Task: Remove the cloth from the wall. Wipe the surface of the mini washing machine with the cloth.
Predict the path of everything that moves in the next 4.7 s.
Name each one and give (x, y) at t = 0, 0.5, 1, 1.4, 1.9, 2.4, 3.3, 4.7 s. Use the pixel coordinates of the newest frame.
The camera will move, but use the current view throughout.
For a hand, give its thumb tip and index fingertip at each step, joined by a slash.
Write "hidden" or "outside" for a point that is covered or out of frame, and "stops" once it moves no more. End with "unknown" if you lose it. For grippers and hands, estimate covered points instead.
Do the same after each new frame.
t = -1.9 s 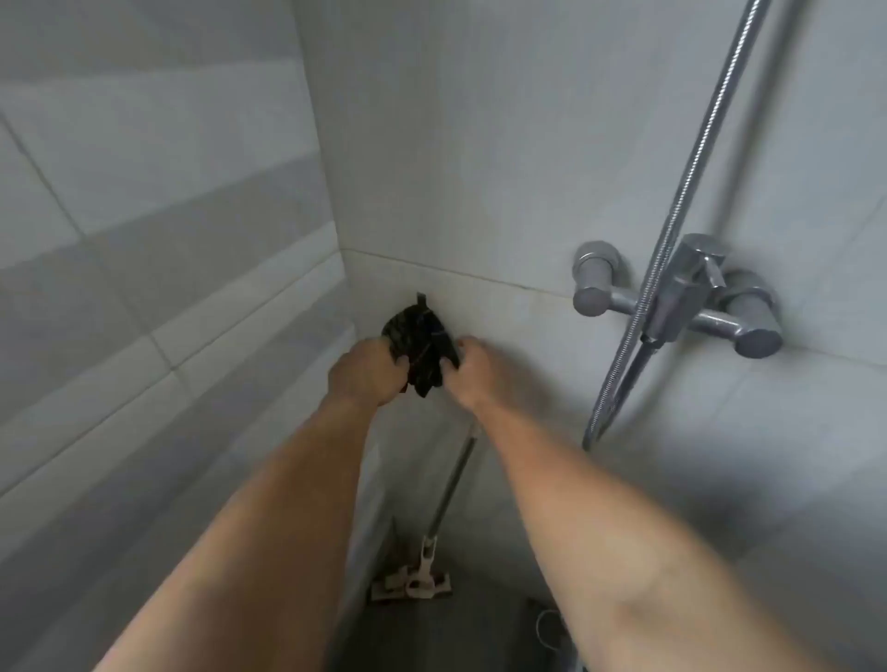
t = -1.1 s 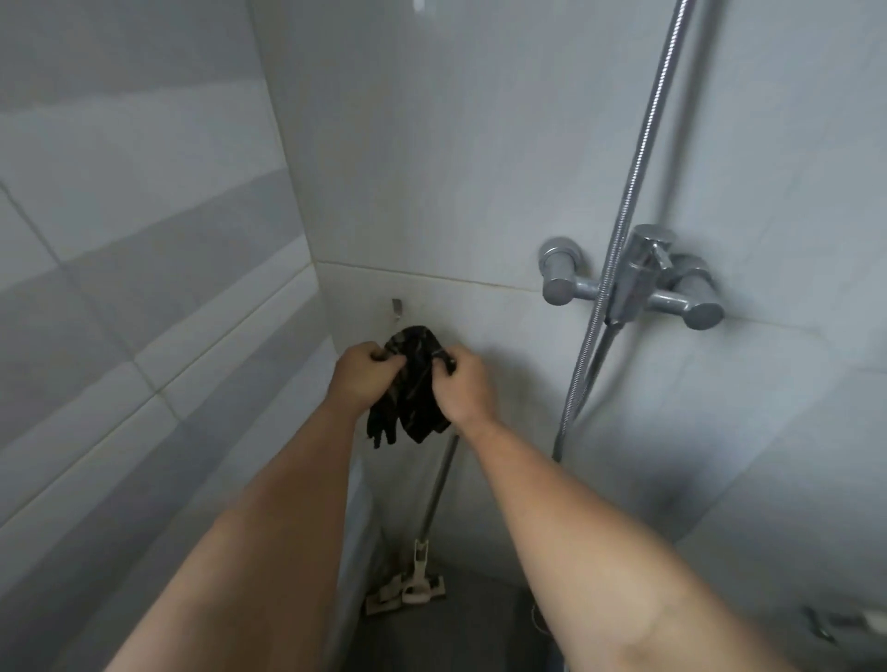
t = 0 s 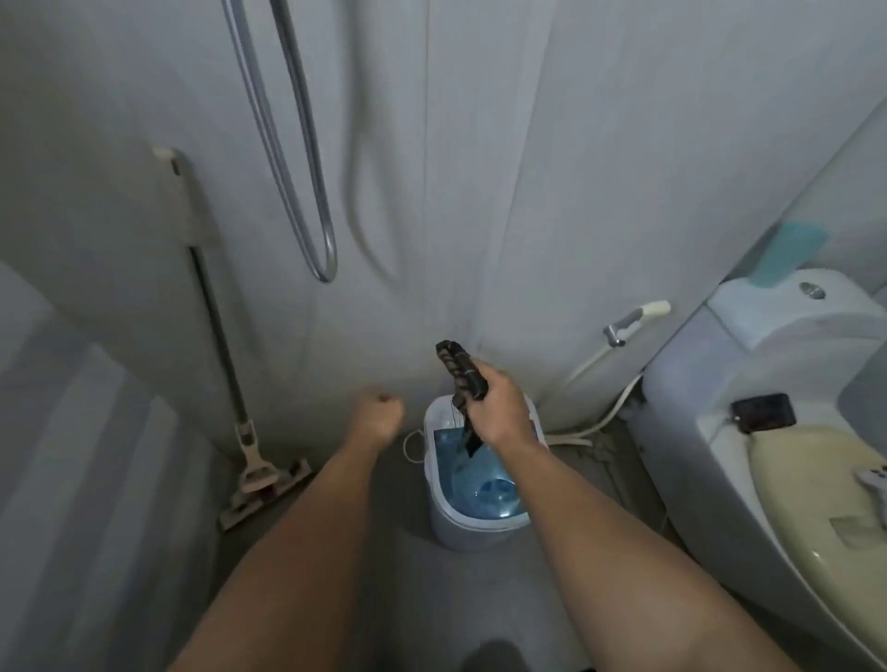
dark patterned cloth: (467, 380) (438, 412) (433, 411) (432, 411) (432, 410) (431, 410) (431, 410) (482, 395)
left hand: (397, 407)/(402, 415) (425, 468)/(435, 460) (434, 469)/(434, 454) (458, 507)/(429, 444) (457, 514)/(430, 442) (456, 515)/(432, 441) stops
right hand: (463, 391)/(459, 359) (431, 429)/(440, 404) (439, 422)/(438, 401) (440, 423)/(438, 401) (442, 423)/(439, 401) (437, 424)/(437, 400) (452, 423)/(445, 411) (503, 405)/(495, 399)

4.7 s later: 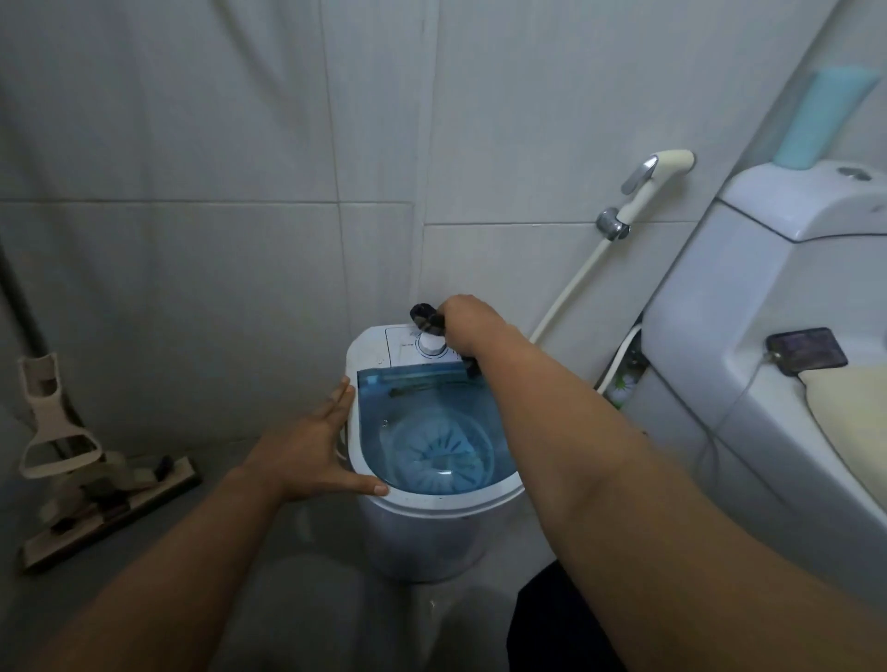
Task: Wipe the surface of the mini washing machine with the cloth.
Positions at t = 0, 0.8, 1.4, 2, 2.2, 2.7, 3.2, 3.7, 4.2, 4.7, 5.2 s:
dark patterned cloth: (431, 320) (451, 333) (452, 336) (474, 323) (483, 332) (506, 356) (522, 389) (531, 415) (536, 449) (499, 472) (438, 484)
left hand: (387, 486)/(358, 372) (386, 490)/(359, 371) (385, 487)/(354, 373) (384, 488)/(356, 370) (384, 488)/(354, 372) (382, 491)/(355, 377) (381, 493)/(356, 379) (379, 493)/(356, 384) (378, 493)/(357, 384) (374, 501)/(355, 384) (369, 503)/(352, 385)
right hand: (461, 331)/(450, 328) (456, 356)/(460, 334) (470, 362)/(466, 334) (486, 344)/(486, 340) (494, 348)/(494, 353) (517, 368)/(514, 378) (532, 403)/(524, 404) (540, 427)/(537, 415) (535, 470)/(538, 447) (504, 508)/(511, 477) (462, 529)/(457, 488)

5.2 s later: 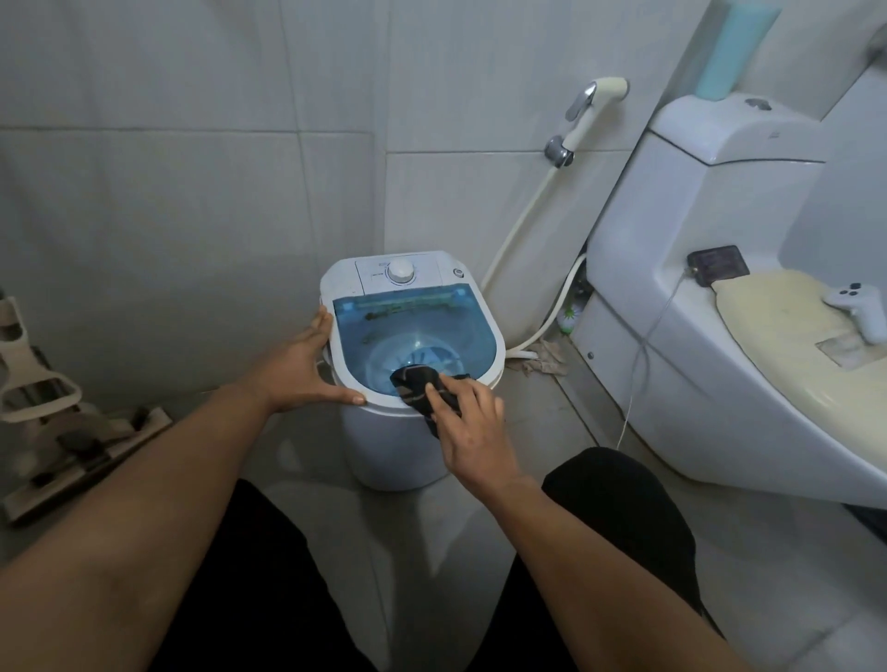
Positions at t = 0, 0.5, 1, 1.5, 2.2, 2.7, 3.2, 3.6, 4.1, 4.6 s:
dark patterned cloth: (420, 387) (373, 388) (337, 368) (322, 345) (310, 304) (334, 263) (341, 286) (336, 274) (348, 255) (363, 264)
left hand: (363, 401)/(332, 309) (361, 403)/(328, 308) (352, 402)/(323, 311) (344, 384)/(349, 341) (356, 401)/(338, 332) (356, 399)/(328, 318) (353, 400)/(332, 316) stops
right hand: (443, 421)/(436, 388) (398, 420)/(393, 389) (363, 404)/(357, 373) (342, 379)/(347, 374) (333, 305)/(328, 297) (364, 276)/(353, 260) (374, 301)/(361, 291) (370, 285)/(358, 272) (373, 255)/(367, 248) (393, 259)/(382, 252)

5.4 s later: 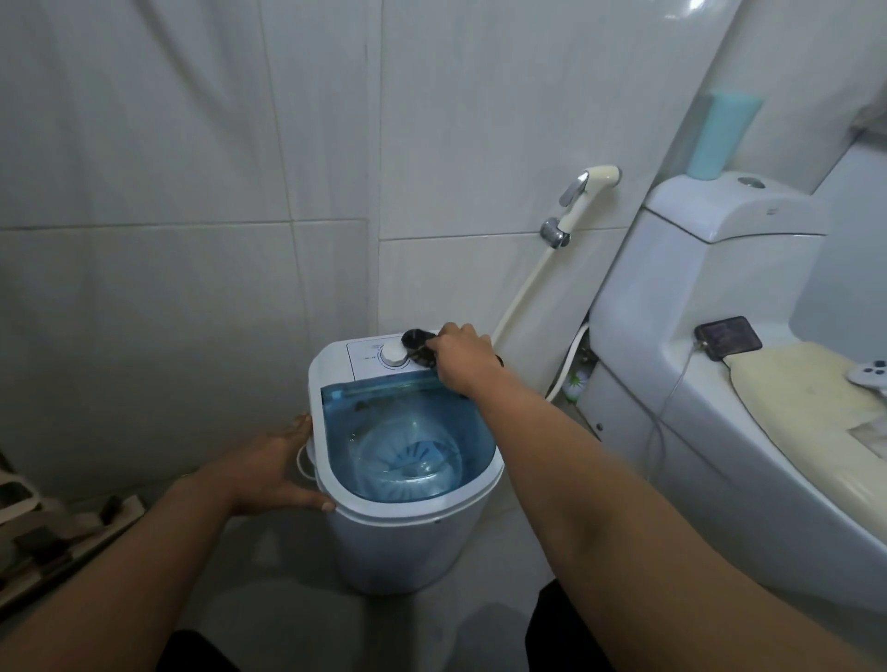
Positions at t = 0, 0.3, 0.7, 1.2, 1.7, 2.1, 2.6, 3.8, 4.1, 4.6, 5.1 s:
dark patterned cloth: (421, 348) (447, 344) (478, 381) (498, 434) (476, 461) (367, 510) (303, 450) (424, 370) (468, 376) (445, 381) (410, 395)
left hand: (336, 507)/(326, 407) (335, 500)/(324, 403) (338, 509)/(328, 407) (335, 518)/(331, 418) (331, 517)/(326, 419) (332, 518)/(319, 415) (317, 506)/(319, 457) (333, 511)/(326, 424) (336, 515)/(323, 413) (346, 522)/(319, 402) (348, 514)/(321, 400)
right hand: (450, 357)/(433, 348) (454, 347)/(448, 341) (489, 373)/(478, 364) (510, 424)/(499, 413) (486, 489)/(486, 463) (393, 545)/(386, 503) (320, 462)/(318, 450) (447, 393)/(443, 374) (483, 399)/(488, 382) (469, 407)/(461, 391) (431, 417)/(426, 403)

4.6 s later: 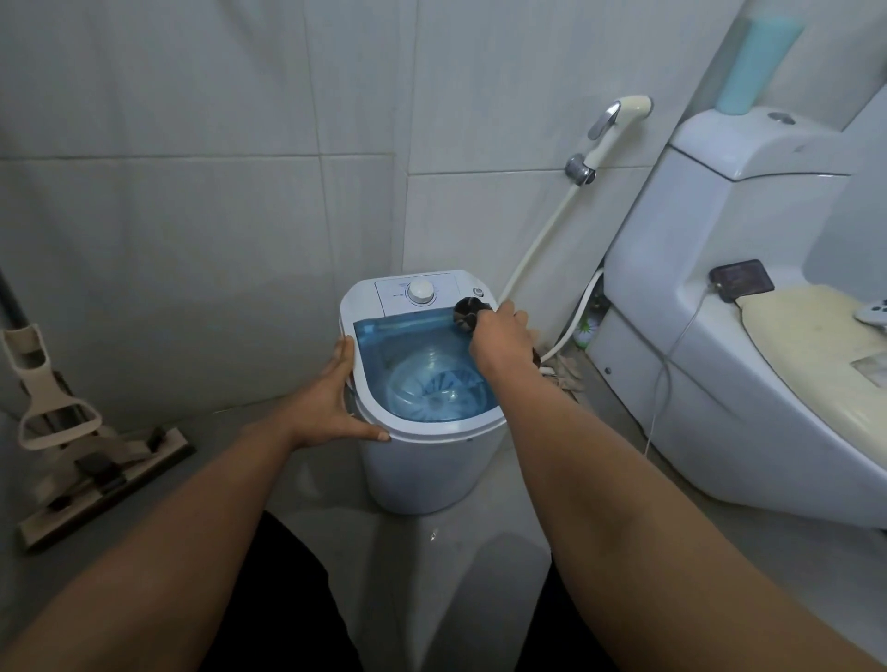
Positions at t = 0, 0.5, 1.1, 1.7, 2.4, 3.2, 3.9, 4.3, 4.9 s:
dark patterned cloth: (471, 316) (438, 328) (379, 354) (474, 326) (460, 370) (435, 394) (415, 398) (358, 355) (408, 316)
right hand: (494, 339)/(486, 326) (459, 348)/(453, 336) (397, 373)/(396, 360) (495, 346)/(489, 336) (480, 395)/(474, 381) (456, 402)/(442, 384) (439, 410)/(427, 391) (379, 361)/(370, 348) (436, 331)/(425, 321)

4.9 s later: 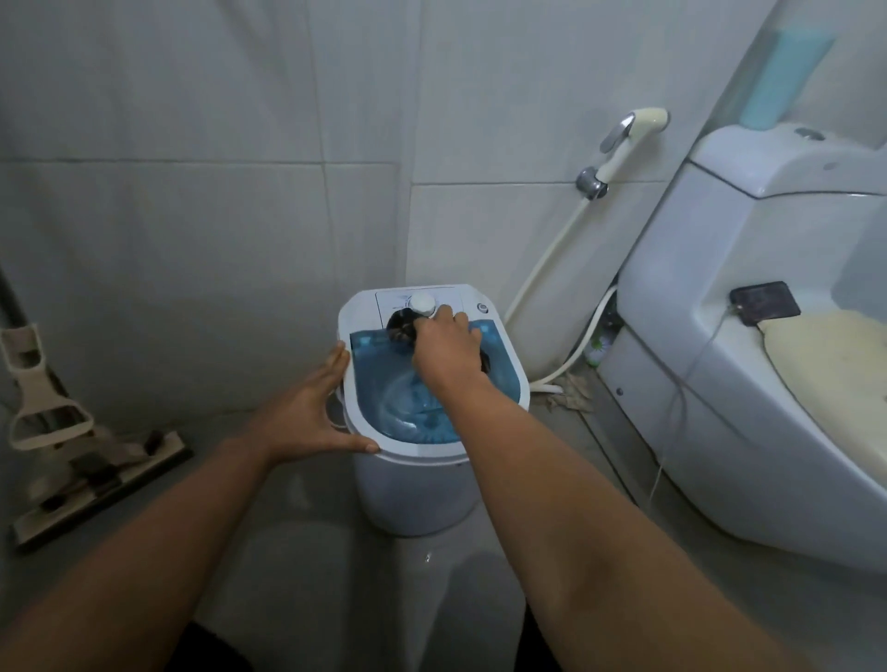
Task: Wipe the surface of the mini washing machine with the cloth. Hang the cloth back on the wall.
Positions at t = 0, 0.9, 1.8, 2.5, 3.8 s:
dark patterned cloth: (406, 328) (408, 176) hidden hidden hidden
left hand: (375, 447)/(346, 344) (320, 79)/(325, 142) unknown
right hand: (434, 346)/(424, 335) (384, 94)/(359, 167) unknown

